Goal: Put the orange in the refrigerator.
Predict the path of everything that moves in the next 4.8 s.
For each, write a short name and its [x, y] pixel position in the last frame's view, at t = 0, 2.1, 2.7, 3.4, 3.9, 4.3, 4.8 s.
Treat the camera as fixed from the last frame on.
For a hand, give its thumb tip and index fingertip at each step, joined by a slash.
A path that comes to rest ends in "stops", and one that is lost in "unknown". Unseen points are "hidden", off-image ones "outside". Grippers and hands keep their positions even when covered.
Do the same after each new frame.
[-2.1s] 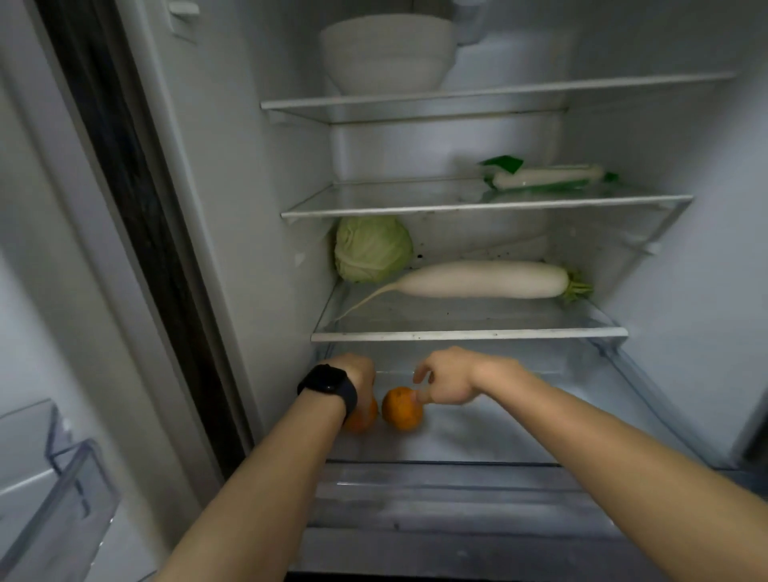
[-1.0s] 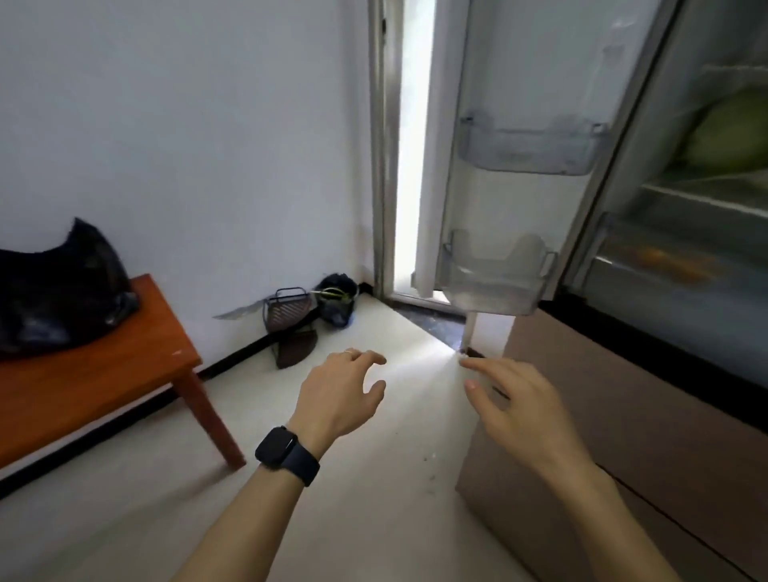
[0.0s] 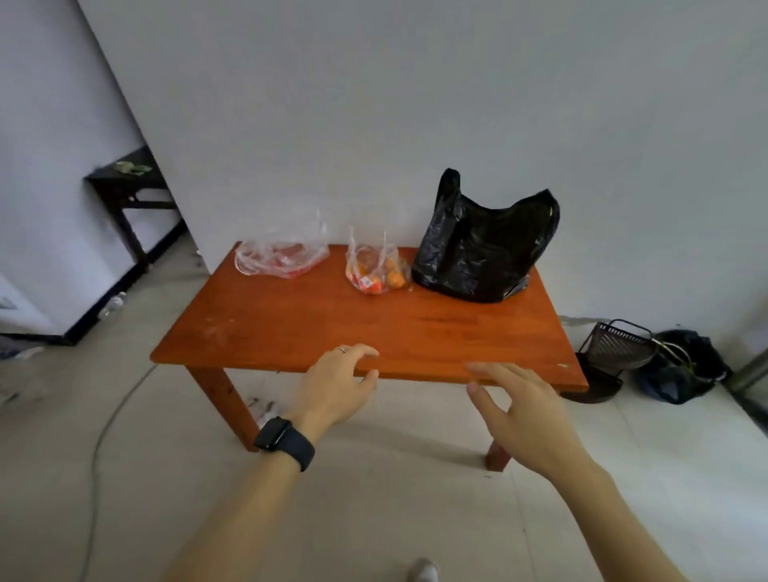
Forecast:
orange: hidden [358, 273] [364, 243] [546, 314] outside hidden hidden
bright orange: hidden [362, 285] [381, 251] [569, 358] outside hidden hidden
left hand: [377, 369]/[379, 351] [358, 277]/[361, 264] [368, 246]/[371, 232] [537, 331]/[572, 299] outside unknown
right hand: [470, 384]/[464, 364] [353, 280]/[370, 282] [368, 253]/[385, 241] [540, 350]/[594, 353] outside unknown

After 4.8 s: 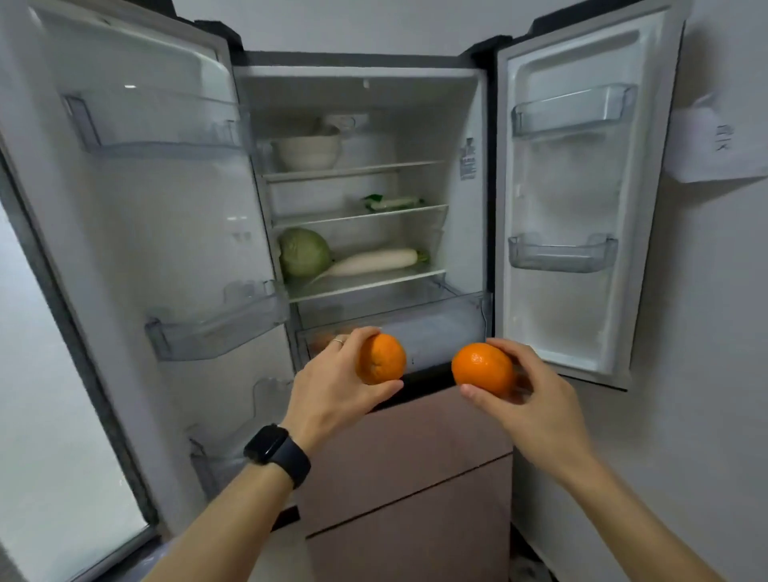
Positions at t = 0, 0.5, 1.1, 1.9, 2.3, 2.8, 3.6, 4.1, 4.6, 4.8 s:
orange: [380, 359] [383, 276] [373, 307] [374, 326] [372, 331] [372, 331] hidden hidden hidden hidden
bright orange: [484, 370] [470, 273] [405, 294] [397, 321] [399, 322] [399, 322] hidden hidden hidden hidden
left hand: [403, 382]/[376, 325] [403, 286]/[376, 262] [382, 315]/[367, 302] [383, 330]/[369, 321] [379, 309]/[368, 300] [388, 321]/[374, 312] unknown
right hand: [462, 392]/[485, 340] [457, 288]/[468, 259] [399, 300]/[403, 290] [392, 314]/[402, 318] [397, 299]/[396, 299] [437, 323]/[429, 312] outside unknown

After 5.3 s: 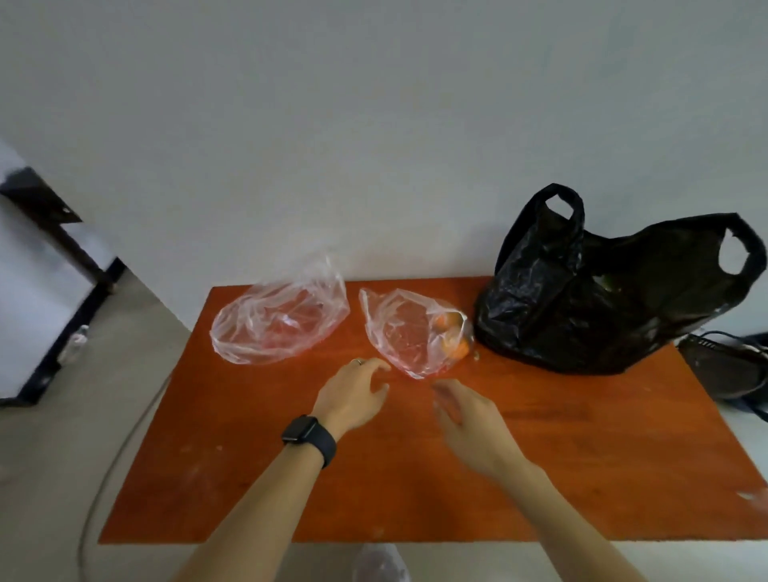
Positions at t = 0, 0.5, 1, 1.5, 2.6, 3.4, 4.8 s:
small orange: [446, 322] [446, 322] [446, 323] [432, 335] [425, 311] outside hidden
yellowish orange: [455, 347] [455, 347] [451, 344] [450, 352] [465, 335] outside hidden
left hand: [389, 380]/[390, 364] [395, 320]/[411, 320] [432, 321]/[454, 305] [431, 340]/[444, 321] [430, 325]/[436, 295] outside unknown
right hand: [434, 403]/[429, 380] [409, 344]/[415, 325] [449, 330]/[465, 317] [431, 349]/[456, 333] [444, 344]/[462, 311] unknown

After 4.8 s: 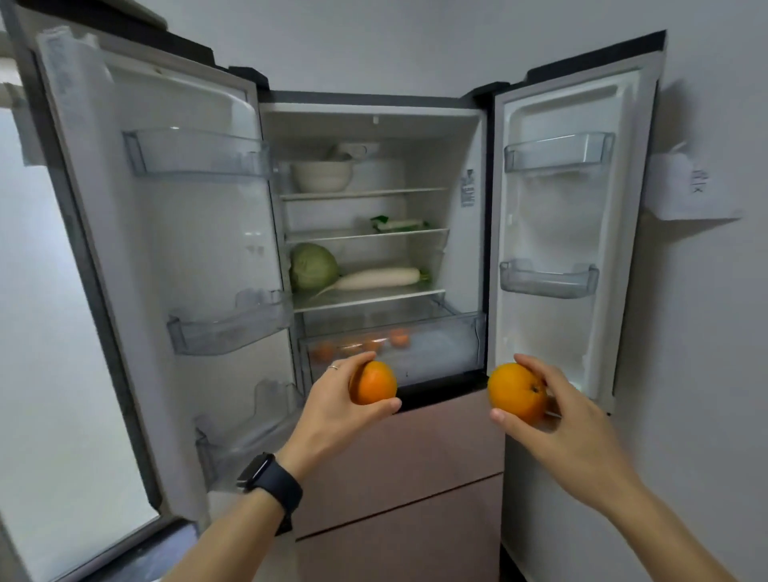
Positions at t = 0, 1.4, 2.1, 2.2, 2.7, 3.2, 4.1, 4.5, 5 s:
small orange: [373, 383] [421, 326] [419, 324] [419, 326] [419, 326] [419, 326] [419, 326] [419, 326] hidden
yellowish orange: [517, 392] [434, 322] [439, 336] stops
clear plastic fridge drawer: [396, 354] [396, 354] [396, 354] [396, 354] [402, 364] [402, 363] [378, 327] [380, 326] [386, 325]
left hand: [400, 400]/[376, 348] [424, 331]/[424, 318] [418, 324]/[418, 315] [414, 311]/[414, 305] [355, 320]/[340, 320] [354, 308]/[341, 302] [348, 315]/[337, 308] [348, 315]/[338, 307] [376, 366]/[366, 344]
right hand: [494, 418]/[513, 356] [436, 330]/[439, 319] [425, 322]/[430, 318] [420, 306]/[423, 304] [403, 348]/[412, 322] [401, 357]/[414, 321] [381, 329]/[393, 301] [386, 330]/[394, 300] [411, 351]/[404, 338]

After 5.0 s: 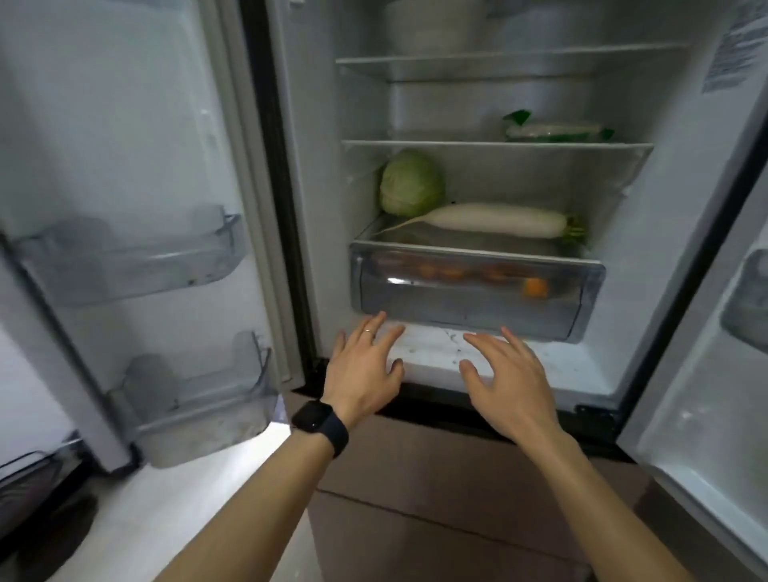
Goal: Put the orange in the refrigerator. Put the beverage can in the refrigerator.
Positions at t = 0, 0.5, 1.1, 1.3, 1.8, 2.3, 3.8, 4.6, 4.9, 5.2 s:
left hand: [401, 359]/[402, 320] outside unknown
right hand: [465, 358]/[467, 331] outside unknown

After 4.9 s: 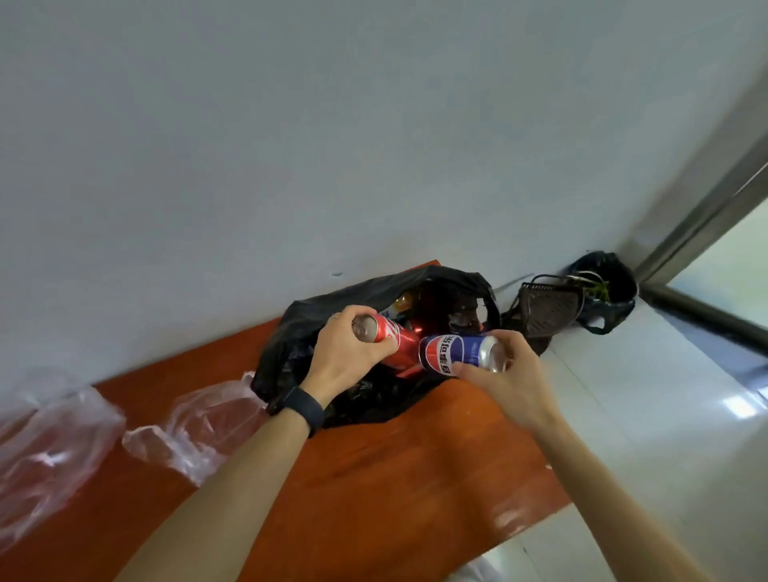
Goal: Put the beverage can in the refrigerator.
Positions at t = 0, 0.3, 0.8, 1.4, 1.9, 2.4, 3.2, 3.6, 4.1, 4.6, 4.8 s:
red Coca-Cola can: [389, 340] [445, 376] outside hidden hidden hidden hidden hidden hidden hidden hidden
blue Pepsi can: [461, 355] [552, 438] outside hidden hidden hidden hidden hidden hidden hidden hidden
left hand: [395, 341]/[376, 311] [446, 363]/[434, 336] outside unknown
right hand: [456, 368]/[485, 335] [549, 443]/[589, 429] outside unknown

